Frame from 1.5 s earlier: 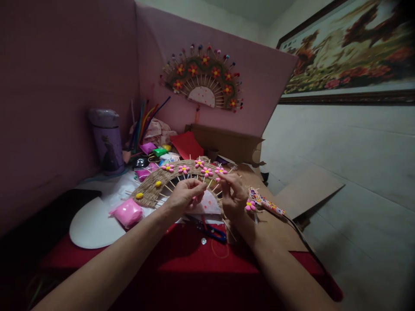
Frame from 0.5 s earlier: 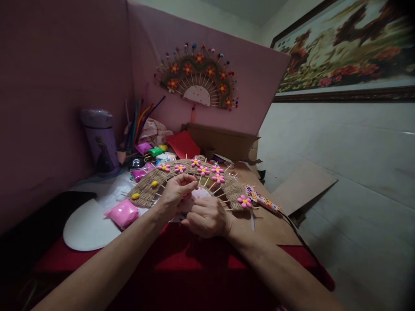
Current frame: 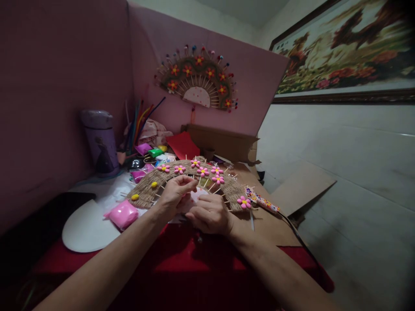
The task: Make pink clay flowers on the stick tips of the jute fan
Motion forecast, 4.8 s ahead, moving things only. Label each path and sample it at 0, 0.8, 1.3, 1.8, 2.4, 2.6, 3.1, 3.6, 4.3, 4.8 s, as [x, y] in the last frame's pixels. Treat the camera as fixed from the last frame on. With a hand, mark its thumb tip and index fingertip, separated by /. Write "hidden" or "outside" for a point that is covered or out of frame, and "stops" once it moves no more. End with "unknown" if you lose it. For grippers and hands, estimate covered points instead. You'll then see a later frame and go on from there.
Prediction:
right hand: [188, 215]/[198, 219] [195, 203]/[197, 208] [195, 200]/[199, 204] [199, 192]/[198, 187] stops

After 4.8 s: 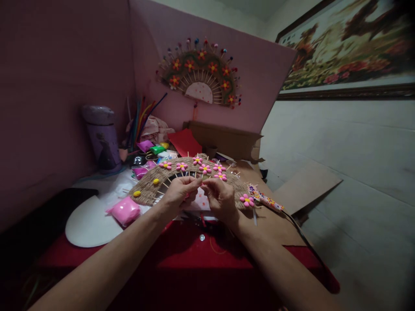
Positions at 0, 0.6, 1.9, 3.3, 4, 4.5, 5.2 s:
left hand: [202, 178]/[195, 189] [203, 178]/[195, 188] [163, 164]/[163, 164] [164, 168]/[162, 171] [164, 171]/[164, 172] [165, 171]/[165, 171] [162, 170]/[160, 170]

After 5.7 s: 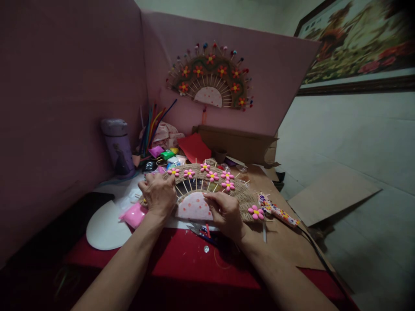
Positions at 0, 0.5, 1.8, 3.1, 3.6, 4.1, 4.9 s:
jute fan with pink clay flowers: [199, 187] [199, 187] [202, 186] [213, 182] [205, 178] [203, 180] [201, 178]
left hand: [174, 179]/[174, 182] [173, 179]/[173, 175] [188, 188]/[178, 197] [202, 180]/[197, 189] unknown
right hand: [208, 201]/[203, 199] [208, 202]/[203, 199] [251, 171]/[248, 180] [261, 177]/[260, 184] [251, 174]/[250, 181] [245, 161]/[241, 178] [236, 152]/[232, 168]

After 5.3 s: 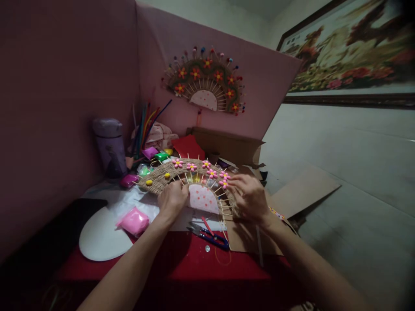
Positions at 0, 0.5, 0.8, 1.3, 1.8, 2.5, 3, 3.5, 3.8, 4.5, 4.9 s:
left hand: [187, 184]/[186, 190] [184, 179]/[186, 176] unknown
right hand: [229, 185]/[227, 184] [195, 201]/[193, 199] [189, 195]/[187, 193] [198, 192]/[194, 190] [198, 191]/[196, 190] [198, 193]/[195, 193] [206, 185]/[204, 190] [199, 190]/[199, 186] [200, 191]/[198, 190] stops

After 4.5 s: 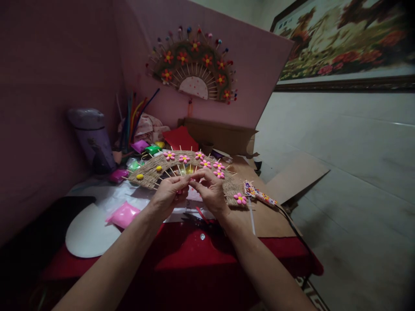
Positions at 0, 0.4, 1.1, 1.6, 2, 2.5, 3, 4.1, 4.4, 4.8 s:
left hand: [192, 176]/[184, 189] [192, 178]/[185, 187] [191, 175]/[186, 182] [191, 176]/[185, 183] [186, 171]/[179, 181] [180, 174]/[181, 174] [183, 178]/[183, 171] [192, 175]/[189, 185] stops

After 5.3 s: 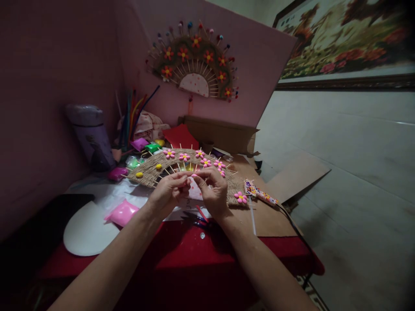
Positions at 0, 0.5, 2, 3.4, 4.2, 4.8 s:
small piece of pink clay: [193, 176] [191, 177] [191, 175] [192, 176] [191, 176] [178, 168]
left hand: [190, 179]/[192, 174] [187, 180]/[187, 172] [191, 176]/[191, 178] [192, 175]/[190, 179] [193, 175]/[189, 181] [182, 185]/[185, 182]
right hand: [196, 176]/[195, 178] [193, 182]/[192, 180] [196, 179]/[191, 173] [194, 179]/[191, 175] [195, 178]/[192, 177] [180, 167]/[179, 168]

